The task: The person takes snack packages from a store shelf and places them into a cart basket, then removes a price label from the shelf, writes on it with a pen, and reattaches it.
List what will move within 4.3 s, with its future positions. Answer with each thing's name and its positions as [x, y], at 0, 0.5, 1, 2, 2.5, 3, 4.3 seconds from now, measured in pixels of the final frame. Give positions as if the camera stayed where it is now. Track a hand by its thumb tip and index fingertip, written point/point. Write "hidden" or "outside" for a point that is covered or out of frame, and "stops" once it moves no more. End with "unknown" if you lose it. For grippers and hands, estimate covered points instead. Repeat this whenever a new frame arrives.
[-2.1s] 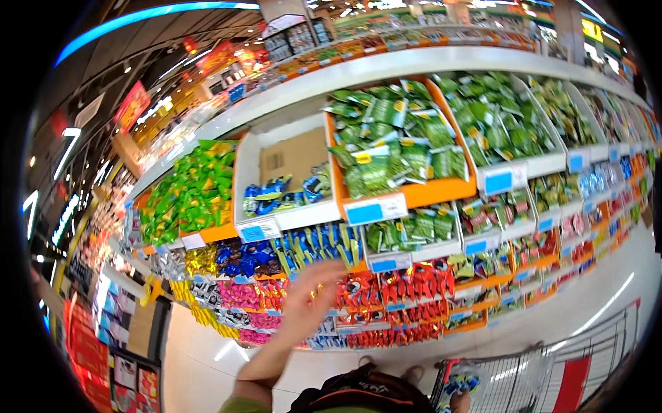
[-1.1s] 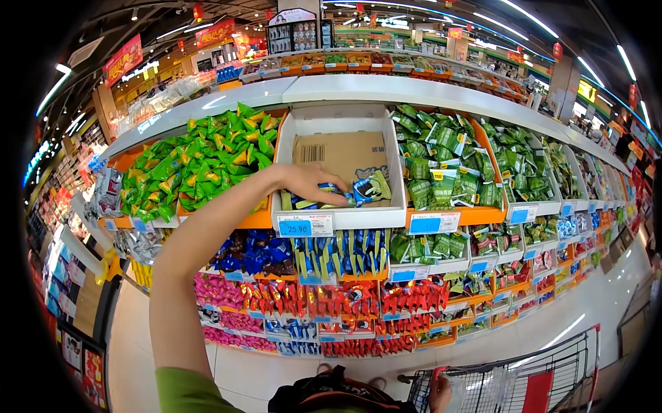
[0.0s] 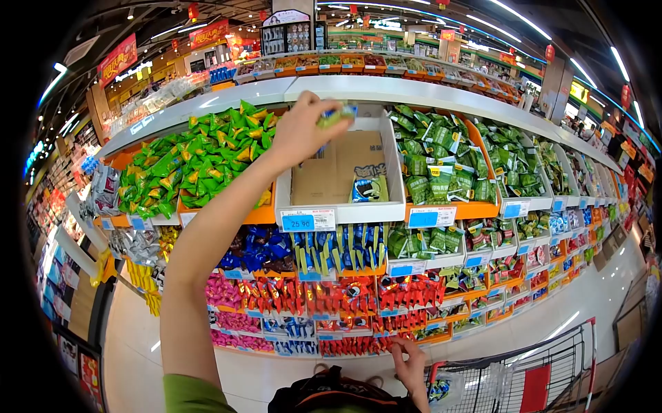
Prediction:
blue and green snack packet: hidden [393, 308] [380, 320] [404, 311] [422, 320] outside hidden
blue and green snack packet: hidden hidden hidden hidden [374, 324] [405, 333] [398, 339]
blue and green snack packet: [335, 116] [374, 333] [367, 347] [357, 344] [365, 344] [390, 355] [373, 367]
left hand: [345, 123]/[337, 107] [385, 292]/[399, 300] [363, 308]/[380, 315] [359, 318]/[369, 312] [368, 324]/[377, 313] [395, 334]/[401, 323] [391, 350]/[400, 321]
right hand: [395, 345]/[395, 340] [409, 332]/[417, 305] [388, 325]/[398, 309] [388, 325]/[421, 299] [409, 329]/[436, 313] outside [401, 343]/[409, 332]

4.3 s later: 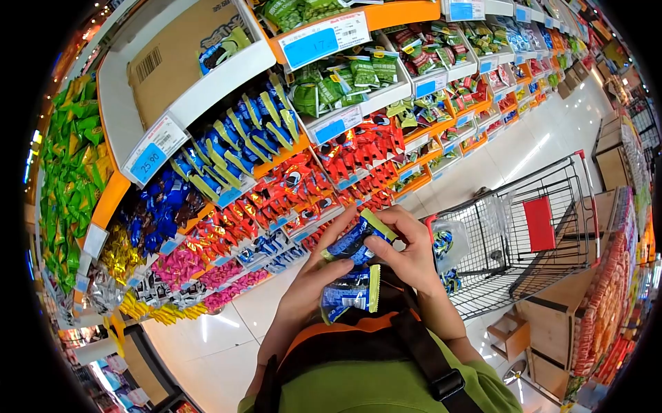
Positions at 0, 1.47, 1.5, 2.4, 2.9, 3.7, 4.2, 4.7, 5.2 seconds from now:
blue and green snack packet: [355, 284] [406, 249] [406, 248] [377, 250] [465, 285] hidden hidden hidden hidden
blue and green snack packet: [339, 301] [377, 281] [374, 280] [349, 289] [335, 265] [372, 257] [365, 251] [375, 250] [475, 281]
left hand: [354, 265]/[352, 210] [388, 242]/[396, 226] [388, 244]/[395, 227] [355, 253]/[372, 233] [331, 220]/[343, 212] [364, 226]/[379, 210] [356, 264]/[350, 224] [371, 266]/[365, 223] [156, 166]/[148, 120]
right hand: [367, 242]/[372, 220] [462, 250]/[462, 244] [460, 241]/[457, 234] [390, 254]/[390, 230] [468, 282]/[471, 282] [378, 274]/[381, 230] [384, 256]/[378, 229] [397, 247]/[392, 231] [479, 280]/[479, 278]

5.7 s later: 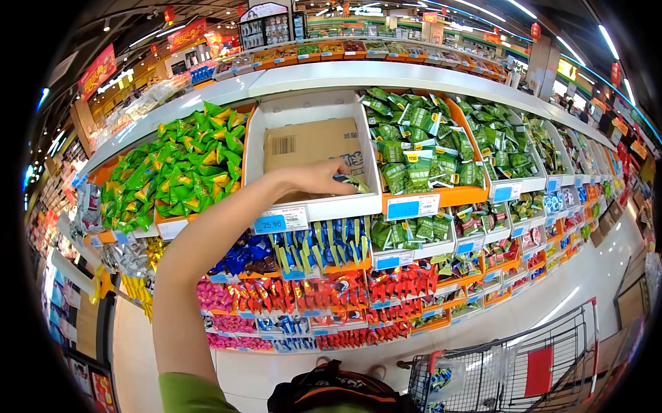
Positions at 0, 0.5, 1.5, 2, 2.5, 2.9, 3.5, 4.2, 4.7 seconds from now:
blue and green snack packet: [352, 183] [342, 237] [383, 317] [395, 321] [399, 323] [401, 325] [432, 334] hidden hidden
left hand: [352, 193]/[348, 172] [310, 216]/[356, 230] [356, 294]/[380, 304] [367, 295]/[392, 309] [373, 295]/[397, 311] [375, 298]/[400, 313] [398, 330]/[410, 322] [399, 374]/[407, 361] [362, 363]/[370, 347]
right hand: [448, 409]/[452, 408] [467, 340]/[470, 331] [405, 322]/[402, 318] [415, 329]/[411, 325] [420, 331]/[415, 327] [421, 333]/[417, 330] [447, 341]/[444, 340] [407, 393]/[399, 387] [350, 386]/[346, 383]

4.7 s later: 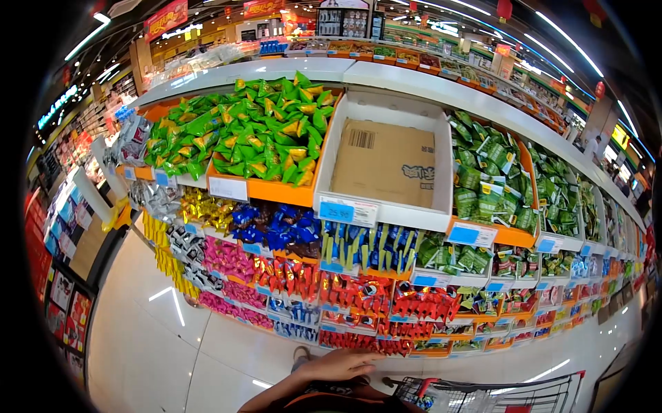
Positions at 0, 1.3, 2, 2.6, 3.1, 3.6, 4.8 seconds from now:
black pen: hidden [376, 275] [377, 250] [386, 232] [391, 240] [371, 242] [375, 251]
left hand: [373, 370]/[385, 356] [320, 286]/[333, 282] [325, 227]/[324, 194] [328, 218]/[327, 195] [327, 220]/[326, 195] [323, 220]/[322, 206] [308, 211]/[313, 213]
right hand: [344, 388]/[340, 384] [391, 264]/[428, 241] [377, 244]/[408, 217] [367, 226]/[383, 213] [367, 230]/[387, 214] [366, 233]/[370, 228] [369, 242]/[370, 237]

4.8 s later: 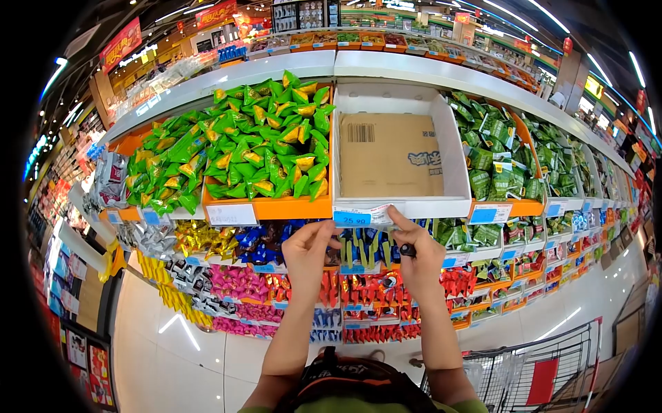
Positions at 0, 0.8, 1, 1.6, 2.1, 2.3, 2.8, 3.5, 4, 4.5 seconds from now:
blue and white price label: [364, 217] [323, 254] [355, 276] [347, 291] [361, 303] [346, 306] [356, 302] stops
black pen: [408, 250] [418, 260] [395, 278] [429, 287] [412, 300] [393, 312] [387, 334] stops
left hand: [329, 223]/[333, 223] [291, 270]/[291, 268] [326, 288]/[325, 279] [340, 290]/[342, 269] [354, 300]/[362, 283] [352, 303]/[363, 287] stops
right hand: [398, 242]/[401, 237] [388, 252]/[400, 220] [369, 271]/[371, 260] [457, 272]/[456, 247] [409, 299]/[415, 295] [377, 316]/[372, 289] [359, 316]/[361, 308] stops

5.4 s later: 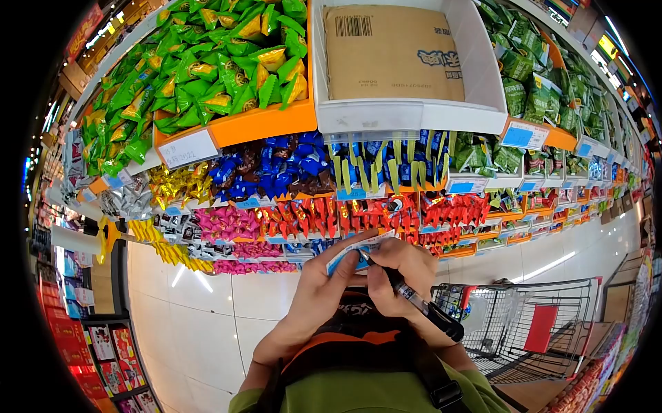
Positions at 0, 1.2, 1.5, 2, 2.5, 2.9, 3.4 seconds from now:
blue and green snack packet: hidden hidden hidden hidden [459, 347] [471, 352] [522, 317]
blue and white price label: [359, 252] [356, 254] [359, 255] [410, 278] [475, 285] [484, 279] [495, 280]
black pen: [414, 296] [408, 297] [422, 297] [460, 338] [487, 337] [504, 336] [520, 334]
left hand: [356, 252]/[371, 233] [355, 255]/[369, 234] [355, 253]/[369, 234] [410, 270]/[413, 264] [482, 278]/[473, 277] [490, 269]/[483, 269] [501, 271]/[493, 271]
right hand: [373, 269]/[375, 257] [368, 266]/[371, 254] [375, 269]/[378, 254] [474, 312]/[480, 303] [448, 358]/[452, 355] [467, 362]/[471, 359] [525, 325]/[526, 332]

